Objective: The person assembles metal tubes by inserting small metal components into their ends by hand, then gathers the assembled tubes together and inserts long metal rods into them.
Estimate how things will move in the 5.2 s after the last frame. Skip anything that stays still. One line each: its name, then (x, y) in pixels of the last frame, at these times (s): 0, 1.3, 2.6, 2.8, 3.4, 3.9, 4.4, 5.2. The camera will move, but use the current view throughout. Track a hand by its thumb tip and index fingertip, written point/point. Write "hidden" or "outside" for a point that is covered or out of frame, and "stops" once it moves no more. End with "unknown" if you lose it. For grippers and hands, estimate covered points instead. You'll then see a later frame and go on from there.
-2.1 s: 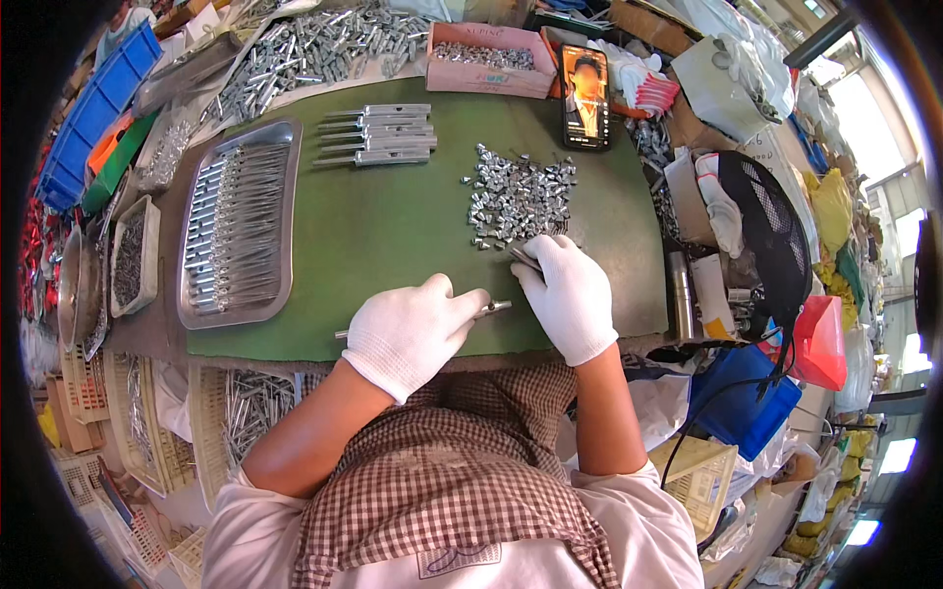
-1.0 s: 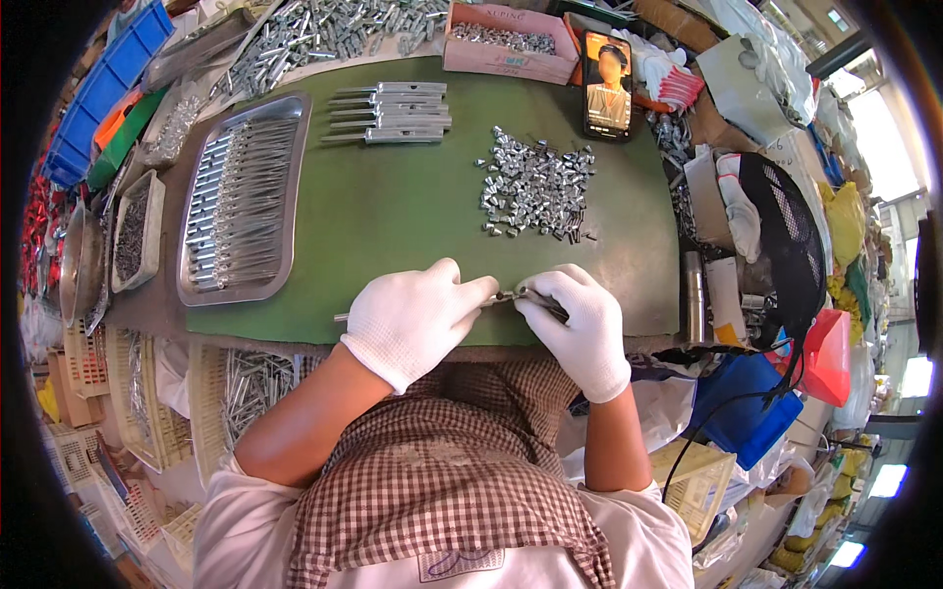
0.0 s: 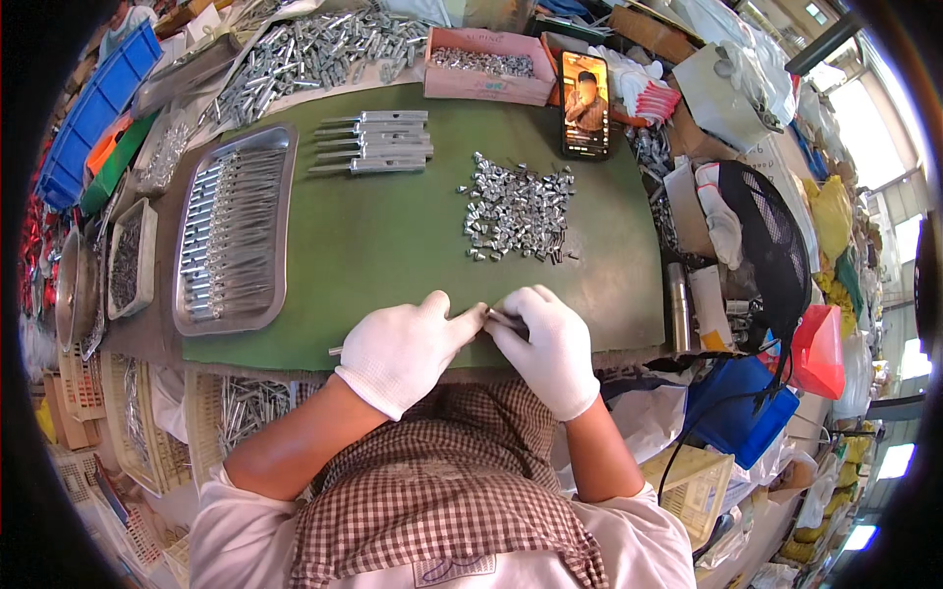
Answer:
metal tube with rod: (417, 334) (382, 343) hidden hidden hidden hidden hidden hidden
metal tube with rod: (374, 165) (374, 165) (431, 290) (424, 301) (424, 312) (422, 333) stops
slim metal hand tool: (508, 321) (575, 286) (524, 284) (524, 292) (527, 292) (531, 233) (508, 324) (536, 255)
left hand: (450, 336)/(471, 314) (400, 352)/(393, 334) (459, 313)/(471, 277) (450, 315)/(467, 280) (449, 320)/(470, 298) (454, 336)/(469, 321) (458, 340)/(470, 320) unknown
right hand: (493, 326)/(502, 312) (598, 262)/(561, 297) (506, 289)/(489, 273) (505, 296)/(499, 294) (512, 299)/(514, 310) (541, 234)/(535, 228) (496, 328)/(503, 319) (528, 263)/(539, 260)

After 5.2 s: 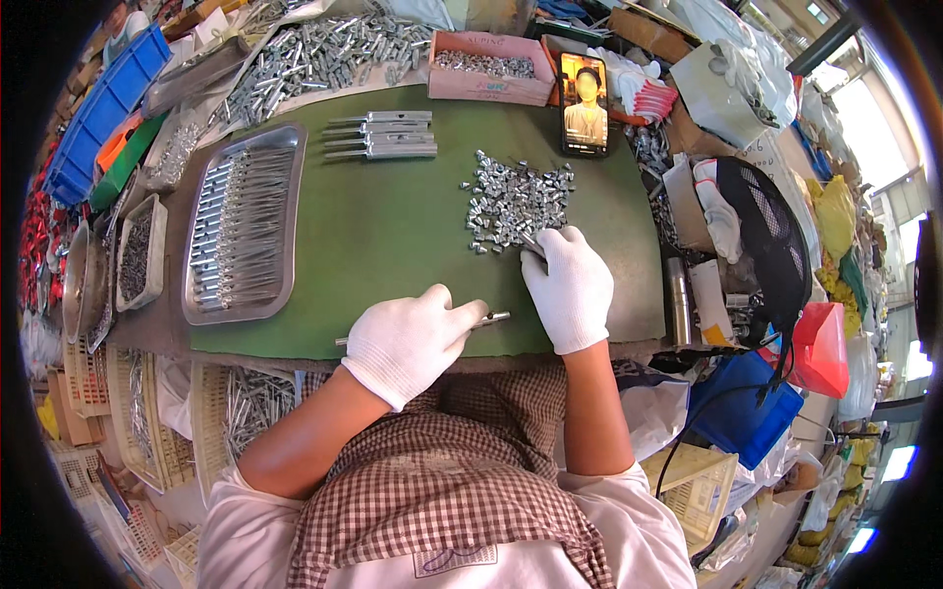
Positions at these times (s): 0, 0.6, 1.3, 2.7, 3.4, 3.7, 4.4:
metal tube with rod: (386, 150) (386, 150) (386, 150) (386, 150) (384, 156) (388, 191) (421, 297)
slim metal hand tool: (535, 249) (507, 313) (514, 293) (563, 285) (538, 269) (541, 271) (531, 287)
right hand: (527, 256)/(539, 253) (502, 317)/(505, 308) (490, 305)/(504, 300) (593, 259)/(553, 299) (519, 269)/(505, 277) (520, 265)/(495, 247) (506, 291)/(504, 304)

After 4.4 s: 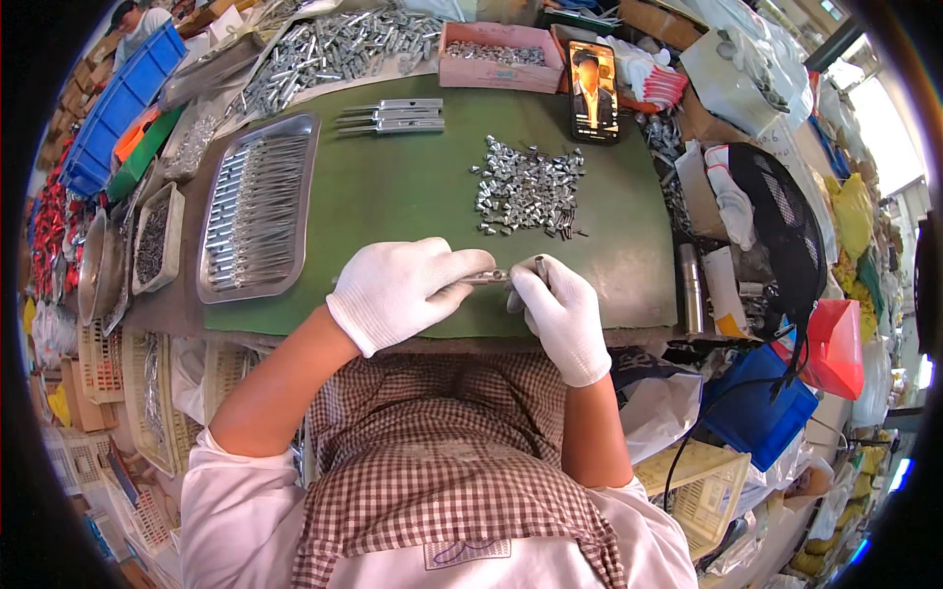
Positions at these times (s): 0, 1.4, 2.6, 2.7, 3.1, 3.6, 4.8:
metal tube with rod: (430, 278) (427, 312) (423, 310) (424, 309) (426, 313) (425, 312) hidden
slim metal hand tool: (541, 271) (531, 300) (535, 302) (524, 305) (513, 302) (539, 262) (597, 271)
left hand: (461, 291)/(482, 264) (467, 315)/(476, 295) (466, 315)/(476, 295) (466, 316)/(476, 296) (467, 318)/(478, 296) (463, 316)/(482, 294) (262, 382)/(249, 361)
right hand: (516, 275)/(513, 289) (517, 293)/(522, 286) (517, 299)/(520, 290) (510, 304)/(512, 295) (500, 305)/(511, 299) (534, 239)/(506, 269) (611, 239)/(576, 264)

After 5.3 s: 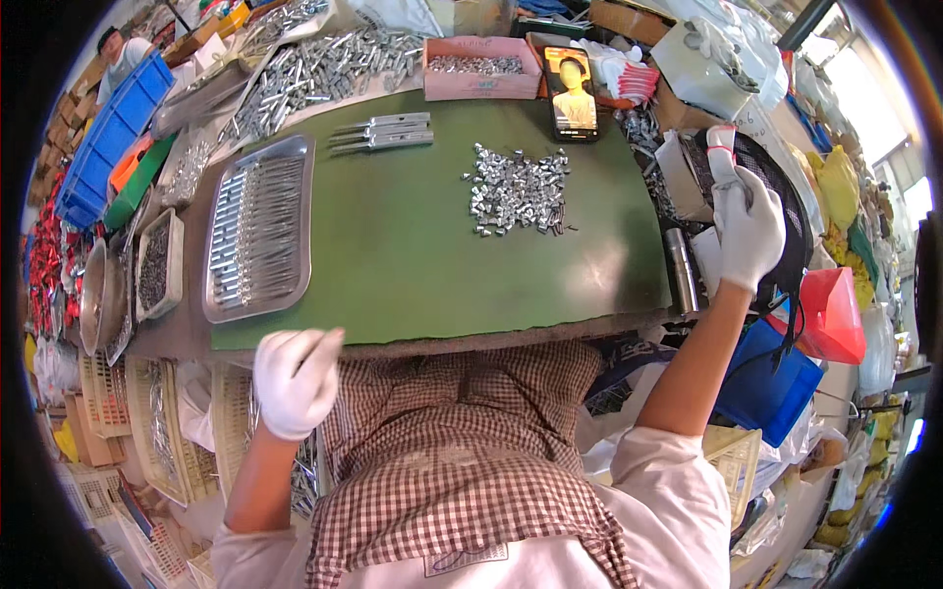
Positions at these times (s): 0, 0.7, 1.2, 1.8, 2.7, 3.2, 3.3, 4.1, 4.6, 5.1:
metal tube with rod: (387, 141) (387, 141) (387, 141) (385, 142) (394, 197) (400, 255) (420, 275) (435, 287) stops
metal tube with rod: (385, 130) (385, 130) (385, 130) (383, 130) (389, 180) stops
metal tube with rod: (387, 121) (387, 121) (387, 121) (386, 121) (391, 166) stops
slim metal hand tool: hidden hidden hidden hidden (572, 266) (547, 274) (526, 272) (531, 264) stops
white cloth with red trim: (725, 165) (521, 290) (610, 302) (707, 172) stops
left hand: (317, 355)/(329, 331) (373, 284)/(386, 247) (391, 294)/(401, 264) (413, 151)/(410, 126) (417, 192)/(411, 183) (424, 267)/(422, 243) (445, 289)/(445, 260) (454, 294)/(472, 266) stops
right hand: (728, 186)/(730, 171) (549, 306)/(541, 291) (641, 310)/(634, 297) (666, 218)/(665, 188) (572, 273)/(570, 247) (544, 285)/(543, 255) (514, 283)/(507, 259) (506, 276)/(505, 264) (508, 279)/(511, 263) (511, 275)/(513, 263)

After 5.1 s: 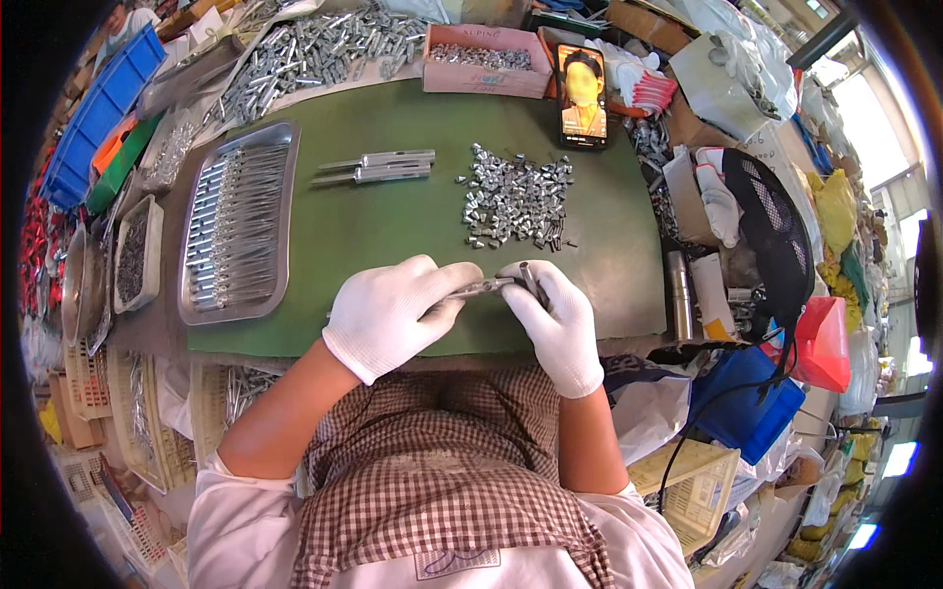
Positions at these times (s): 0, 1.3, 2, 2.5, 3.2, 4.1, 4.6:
metal tube with rod: (427, 297) (426, 322) stops
slim metal hand tool: (532, 283) (526, 174) (506, 315) (459, 221) (563, 253) (530, 264) (536, 306)
left hand: (447, 306)/(466, 280) (459, 329)/(475, 310) (463, 331)/(478, 305) stops
right hand: (506, 291)/(509, 277) (539, 183)/(543, 178) (498, 321)/(506, 313) (466, 225)/(474, 220) (545, 253)/(554, 246) (530, 273)/(534, 261) (524, 310)/(527, 292)

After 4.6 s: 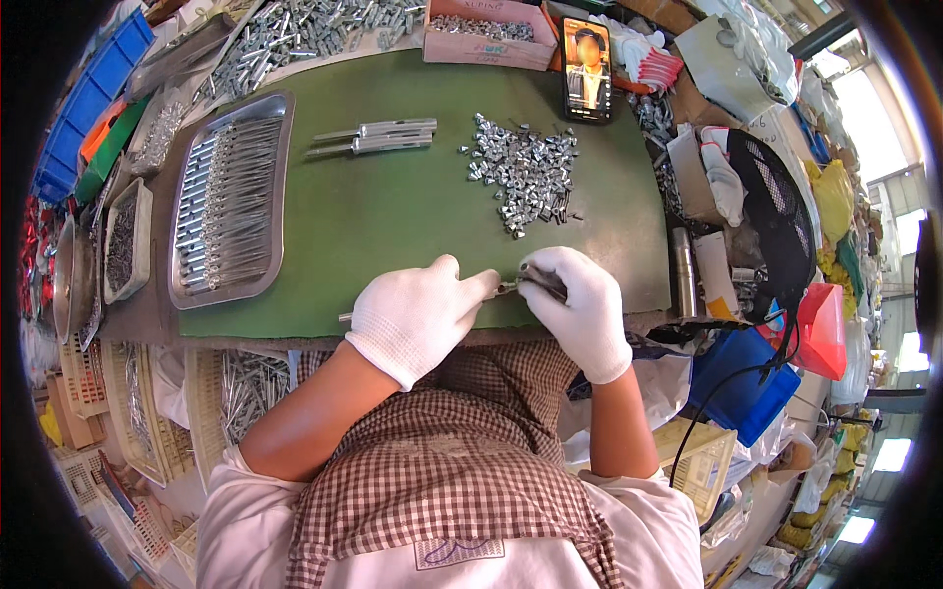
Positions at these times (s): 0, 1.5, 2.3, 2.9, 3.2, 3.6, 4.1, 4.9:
slim metal hand tool: (542, 280) (567, 268) (529, 307) (530, 290) (534, 289) (575, 254) (542, 280) (568, 261)
left hand: (473, 305)/(482, 283) (462, 311)/(489, 285) (489, 302)/(485, 265) (469, 304)/(487, 275) (463, 305)/(490, 276) (466, 302)/(491, 273) (470, 306)/(477, 283) (198, 379)/(190, 355)
right hand: (530, 284)/(534, 266) (589, 246)/(539, 288) (517, 298)/(514, 283) (509, 293)/(514, 286) (514, 291)/(524, 277) (604, 221)/(563, 265) (564, 241)/(534, 298) (585, 224)/(553, 267)

